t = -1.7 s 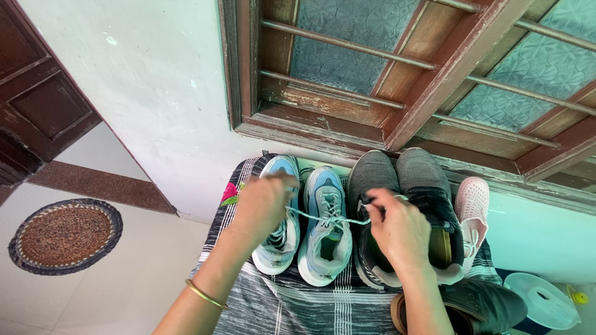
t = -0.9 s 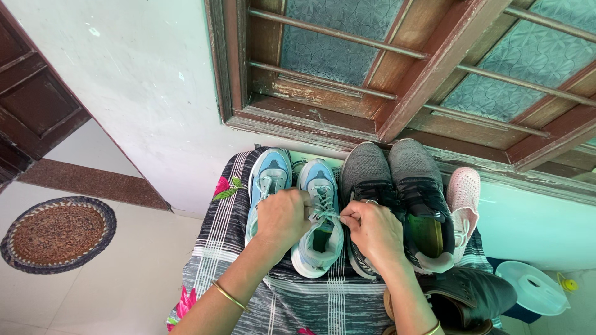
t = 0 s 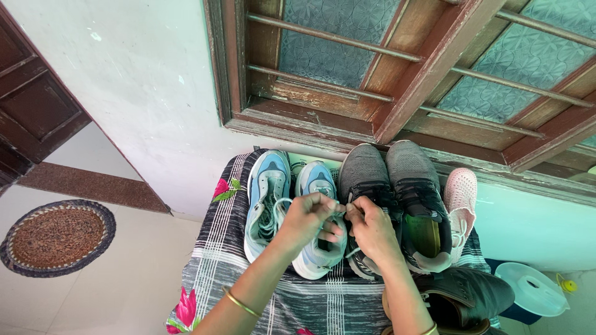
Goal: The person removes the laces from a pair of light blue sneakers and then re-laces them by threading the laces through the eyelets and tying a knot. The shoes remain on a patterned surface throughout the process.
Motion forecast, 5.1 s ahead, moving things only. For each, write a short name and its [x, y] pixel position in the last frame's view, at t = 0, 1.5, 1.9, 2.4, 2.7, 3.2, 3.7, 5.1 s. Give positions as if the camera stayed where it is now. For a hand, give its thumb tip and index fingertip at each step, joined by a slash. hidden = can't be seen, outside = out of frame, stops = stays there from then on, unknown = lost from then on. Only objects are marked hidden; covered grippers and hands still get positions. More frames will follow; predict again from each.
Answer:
light blue shoelace: [339, 208] [331, 199] [337, 204] [333, 202] [330, 205] [329, 209] [330, 214] [329, 214]
left hand: [333, 201]/[337, 211] [325, 202]/[331, 190] [332, 207]/[342, 200] [334, 204]/[333, 196] [321, 207]/[325, 194] [331, 220]/[330, 204] [322, 210]/[322, 197] [321, 204]/[322, 197]
right hand: [349, 207]/[351, 213] [341, 201]/[333, 202] [339, 207]/[334, 199] [334, 204]/[332, 211] [335, 201]/[327, 208] [334, 214]/[330, 208] [332, 220]/[329, 210] [354, 207]/[348, 209]

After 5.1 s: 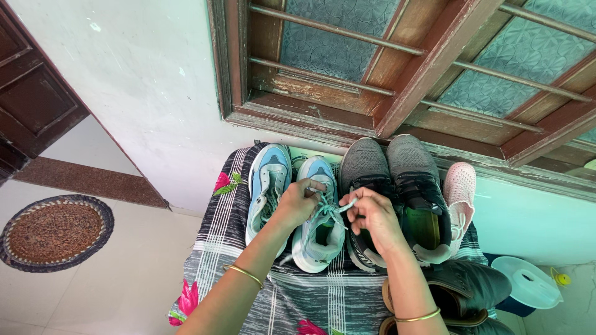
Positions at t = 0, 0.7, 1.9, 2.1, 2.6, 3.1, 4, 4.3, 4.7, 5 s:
light blue shoelace: [330, 208] [330, 207] [332, 205] [331, 205] [330, 204] [335, 201] [337, 205] [334, 204] [332, 200] [337, 198]
left hand: [321, 199]/[323, 192] [322, 203]/[312, 202] [330, 186]/[328, 195] [322, 184]/[321, 193] [316, 185]/[312, 192] [317, 192]/[326, 191] [329, 193]/[332, 201] [330, 190]/[334, 198] [335, 199]/[333, 201] [336, 199]/[332, 211]
right hand: [355, 201]/[348, 203] [350, 198]/[361, 205] [362, 177]/[351, 165] [362, 178]/[352, 169] [351, 174]/[341, 169] [356, 181]/[352, 162] [358, 176]/[353, 168] [356, 176]/[348, 168] stops

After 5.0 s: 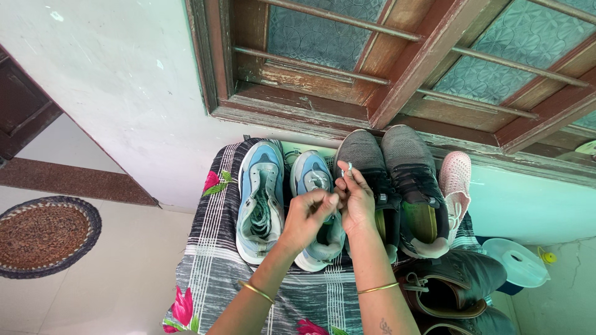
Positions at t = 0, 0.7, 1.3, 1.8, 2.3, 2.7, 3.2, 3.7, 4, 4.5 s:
left hand: [332, 199]/[327, 212] [328, 185]/[326, 195] [322, 181]/[319, 198] [335, 221]/[332, 212] [324, 213]/[320, 209] [329, 214]/[322, 209] [332, 220]/[322, 214] [326, 195]/[318, 206] [318, 191]/[311, 204] [321, 190]/[313, 203]
right hand: [347, 172]/[341, 164] [333, 171]/[325, 165] [339, 171]/[329, 167] [343, 170]/[332, 167] [347, 167]/[337, 166] [345, 168]/[337, 167] [349, 168]/[341, 166] [350, 172]/[341, 166] [344, 171]/[336, 166] [336, 167]/[330, 164]

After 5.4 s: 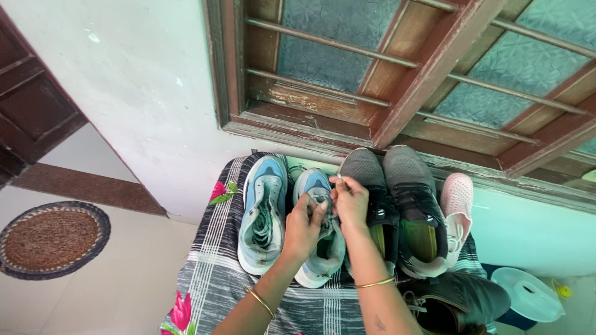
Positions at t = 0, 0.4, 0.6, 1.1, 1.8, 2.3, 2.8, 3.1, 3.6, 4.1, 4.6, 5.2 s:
light blue sneaker: [318, 228] [318, 228] [318, 228] [314, 230] [314, 208] [311, 204] [315, 207] stops
light blue sneaker: [263, 214] [268, 215] [264, 216] [262, 217] [274, 199] [268, 203] stops
light blue shoelace: [329, 212] [329, 217] [333, 216] [317, 208] stops
light blue shoelace: [263, 231] [263, 231] [263, 231] [263, 231] [263, 231] [263, 231] [270, 209] [274, 195] [282, 172] [334, 187] [314, 173] [328, 164]
left hand: [323, 204]/[313, 212] [286, 215]/[284, 188] [269, 230]/[260, 187] [244, 230]/[239, 203] [257, 215]/[247, 189] [247, 277]/[220, 234] [233, 238]/[214, 205] [255, 229]/[245, 190] [254, 221]/[251, 178] [286, 189]/[292, 196] [330, 181]/[310, 142] [329, 180]/[324, 150]
right hand: [337, 180]/[330, 180] [353, 190]/[357, 197] [369, 191]/[376, 200] [331, 244]/[338, 210] [331, 221]/[330, 198] [269, 220]/[284, 194] [251, 219]/[246, 205] [268, 222]/[265, 214] [300, 161]/[295, 166] [354, 162]/[351, 162] [322, 174]/[313, 145] [338, 155]/[339, 174]

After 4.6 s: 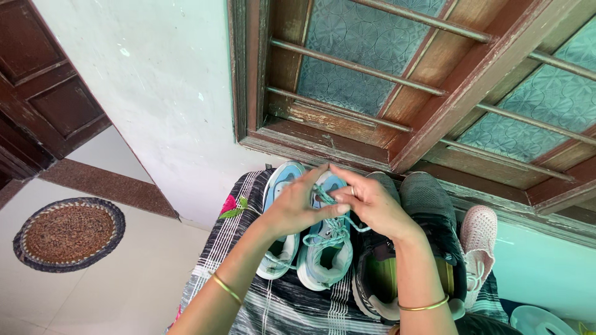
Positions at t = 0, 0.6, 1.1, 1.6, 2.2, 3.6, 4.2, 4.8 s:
light blue shoelace: [328, 197] [341, 186] [348, 194] [338, 200] [329, 186] [339, 203] [307, 161] [269, 187]
left hand: [343, 207]/[326, 166] [342, 205]/[340, 172] [329, 231]/[320, 215] [324, 185]/[314, 202] [292, 195]/[296, 200] [288, 208]/[291, 208] [249, 154]/[254, 152] [149, 185]/[148, 186]
right hand: [336, 198]/[329, 166] [354, 179]/[354, 197] [412, 153]/[412, 157] [392, 174]/[405, 167] [361, 175]/[369, 180] [352, 190]/[362, 187] [326, 166]/[326, 178] [398, 185]/[396, 186]

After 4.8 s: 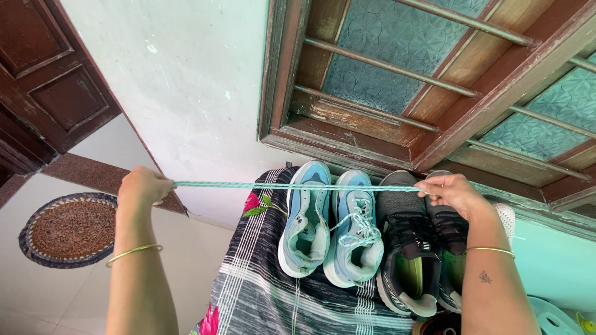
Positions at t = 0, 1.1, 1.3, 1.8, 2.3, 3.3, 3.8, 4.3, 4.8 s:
light blue shoelace: [296, 186] [326, 137] [329, 149] [359, 165] [332, 135] stops
left hand: [171, 183]/[170, 184] [312, 146]/[319, 144] [325, 162]/[327, 163] [290, 100]/[296, 93] [312, 197]/[313, 194] [317, 203]/[318, 194] [319, 202]/[317, 195] [315, 202]/[316, 196] [313, 198]/[313, 195]
right hand: [423, 183]/[419, 184] [361, 129]/[369, 140] [336, 165]/[335, 171] [430, 107]/[422, 104] [337, 184]/[336, 183] [328, 191]/[329, 187] [327, 195]/[330, 191] [322, 206]/[330, 192] [321, 212]/[330, 192]

